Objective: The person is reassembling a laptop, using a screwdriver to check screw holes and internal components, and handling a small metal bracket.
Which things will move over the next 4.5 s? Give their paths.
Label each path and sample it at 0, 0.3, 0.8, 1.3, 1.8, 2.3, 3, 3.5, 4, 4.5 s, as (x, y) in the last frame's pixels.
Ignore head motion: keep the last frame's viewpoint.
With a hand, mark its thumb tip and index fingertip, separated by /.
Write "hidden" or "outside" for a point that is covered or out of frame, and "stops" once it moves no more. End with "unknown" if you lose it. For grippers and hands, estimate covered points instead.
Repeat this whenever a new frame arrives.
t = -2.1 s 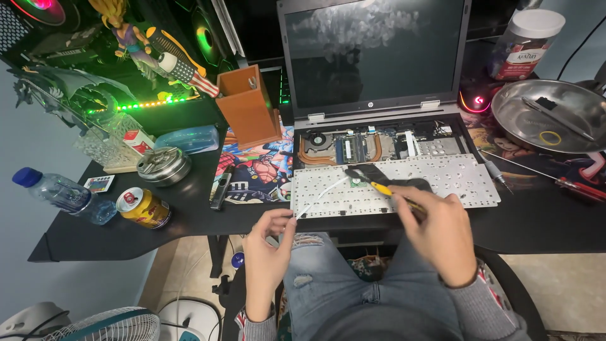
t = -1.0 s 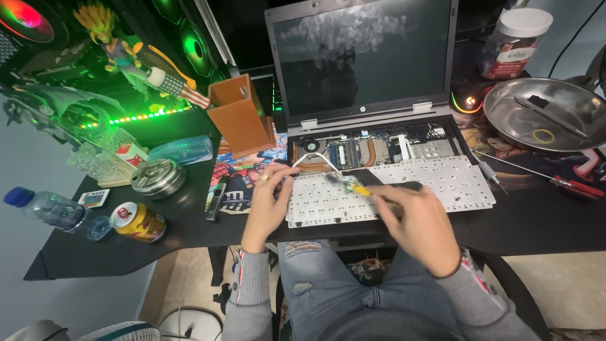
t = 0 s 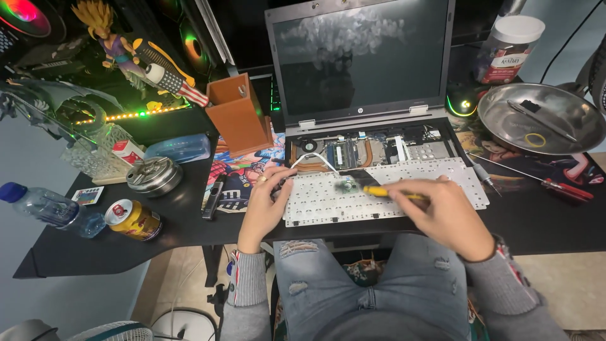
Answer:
yellow-handled brush: (383, 191) (382, 191) (394, 195) (390, 205) (366, 186) (357, 189) (346, 180) (326, 175) (323, 191) (336, 196)
left hand: (290, 180)/(299, 169) (289, 181)/(298, 170) (290, 180)/(297, 171) (290, 180)/(298, 171) (282, 178)/(297, 168) (282, 179)/(295, 167) (281, 179)/(293, 166) (278, 177)/(287, 165) (275, 176)/(286, 166) (285, 181)/(289, 168)
right hand: (397, 195)/(382, 190) (395, 199)/(380, 195) (405, 204)/(393, 199) (403, 210)/(390, 201) (375, 188)/(361, 185) (370, 197)/(356, 197) (356, 189)/(345, 187) (339, 178)/(329, 176) (336, 192)/(325, 192) (349, 199)/(338, 198)

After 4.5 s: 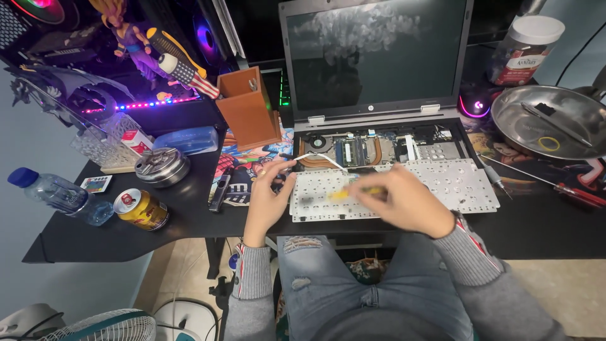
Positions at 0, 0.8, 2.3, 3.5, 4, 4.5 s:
yellow-handled brush: (344, 193) (356, 176) (374, 172) (381, 181) (384, 179) (367, 187)
right hand: (356, 196)/(345, 195) (368, 182)/(356, 178) (387, 177)/(374, 175) (392, 186)/(379, 185) (396, 183)/(381, 184) (379, 189)/(364, 189)

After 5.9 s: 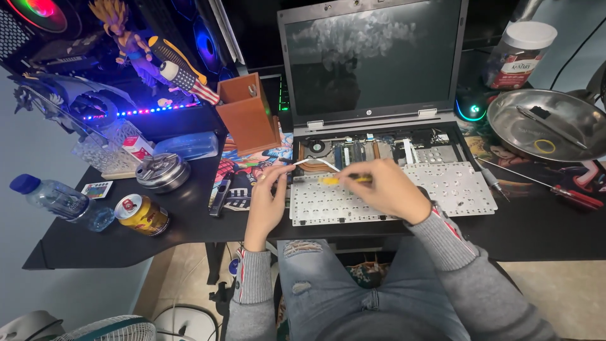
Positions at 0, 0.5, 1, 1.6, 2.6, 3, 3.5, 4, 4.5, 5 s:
yellow-handled brush: (335, 181) (340, 193) (361, 200) (406, 169) (418, 193) (423, 204) (429, 214) (443, 210) (439, 211) (460, 214)
thin white ribbon cable: (317, 160) (317, 161) (318, 161) (320, 161) (318, 162) (318, 163) (323, 174) stops
left hand: (283, 177)/(296, 167) (286, 176)/(296, 167) (288, 177)/(297, 168) (288, 176)/(296, 168) (292, 180)/(295, 168) (292, 180)/(295, 169) (311, 190)/(313, 174) (404, 226)/(405, 195) (422, 242)/(418, 206) (421, 242)/(419, 205)
right hand: (346, 183)/(335, 181) (353, 199)/(341, 200) (376, 195)/(362, 197) (415, 174)/(406, 168) (429, 203)/(417, 196) (439, 211)/(427, 201) (445, 221)/(435, 213) (458, 218)/(450, 210) (453, 220)/(445, 214) (478, 223)/(469, 214)

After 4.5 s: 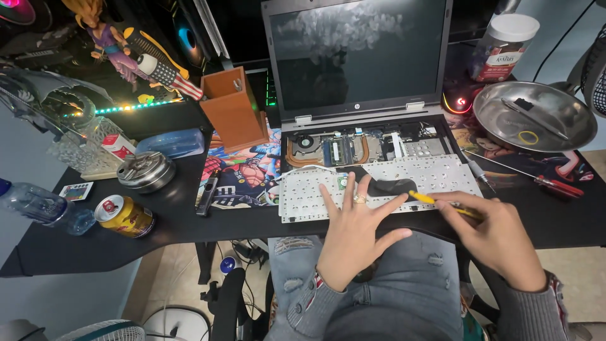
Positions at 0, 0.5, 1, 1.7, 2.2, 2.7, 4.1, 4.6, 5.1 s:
yellow-handled brush: (428, 200) (448, 202) (457, 209) (471, 188) (430, 182) (394, 168) (398, 161) (395, 155) (394, 154)
wide black ribbon cable: (379, 188) (379, 188) (379, 188) (383, 184) (367, 146) (364, 137) (373, 134) (363, 133) (364, 134)
left hand: (411, 231)/(407, 196) (411, 231)/(408, 195) (409, 233)/(408, 195) (379, 194)/(371, 172) (353, 142)/(354, 153) (353, 140)/(358, 147) (350, 151)/(360, 133) (353, 151)/(358, 139) (356, 155)/(361, 129)
right hand: (442, 209)/(433, 203) (465, 210)/(457, 202) (477, 218)/(470, 211) (487, 199)/(476, 191) (444, 191)/(438, 180) (406, 176)/(399, 168) (413, 166)/(404, 159) (403, 160)/(394, 152) (402, 165)/(393, 156)

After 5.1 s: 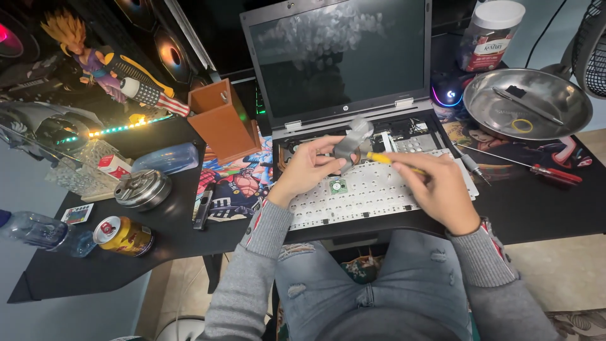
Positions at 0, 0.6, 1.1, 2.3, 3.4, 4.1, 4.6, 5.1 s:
yellow-handled brush: (383, 159) (381, 167) (386, 158) (397, 149) (396, 151) (411, 142) (426, 191) (444, 204)
wide black ribbon cable: (352, 141) (350, 140) (345, 143) (346, 143) (355, 147) (351, 144) (385, 189) (384, 194)
left hand: (346, 162)/(350, 136) (343, 164)/(346, 136) (344, 158)/(348, 145) (345, 159)/(347, 135) (348, 166)/(349, 141) (349, 160)/(351, 128) (378, 217)/(378, 193) (378, 219)/(378, 197)
right hand: (393, 170)/(382, 161) (396, 169)/(385, 160) (397, 168)/(386, 158) (407, 159)/(396, 150) (404, 160)/(392, 150) (423, 154)/(414, 144) (439, 204)/(430, 192) (460, 219)/(452, 209)

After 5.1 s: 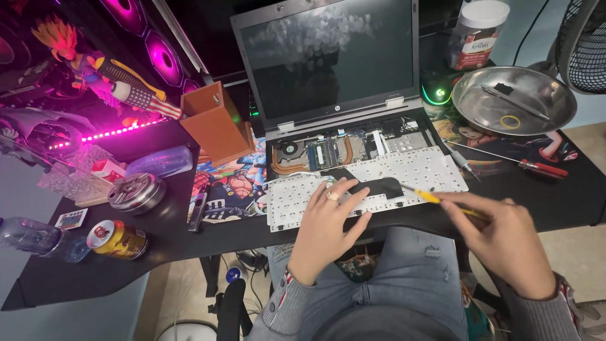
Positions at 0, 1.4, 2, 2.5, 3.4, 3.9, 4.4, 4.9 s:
yellow-handled brush: (432, 197) (421, 199) (405, 190) (388, 180) (409, 169) (389, 195) (398, 203) (402, 194)
wide black ribbon cable: (373, 187) (373, 187) (373, 187) (374, 189) (366, 173) (328, 150) stops
left hand: (368, 213)/(368, 191) (369, 214)/(368, 192) (368, 210)/(365, 195) (365, 210)/(365, 195) (350, 183)/(350, 189) (322, 163)/(327, 170) stops
right hand: (447, 211)/(439, 201) (437, 208)/(427, 198) (422, 196)/(414, 189) (401, 182)/(394, 178) (424, 173)/(414, 166) (404, 196)/(390, 191) (411, 203)/(398, 201) (418, 191)/(405, 191)

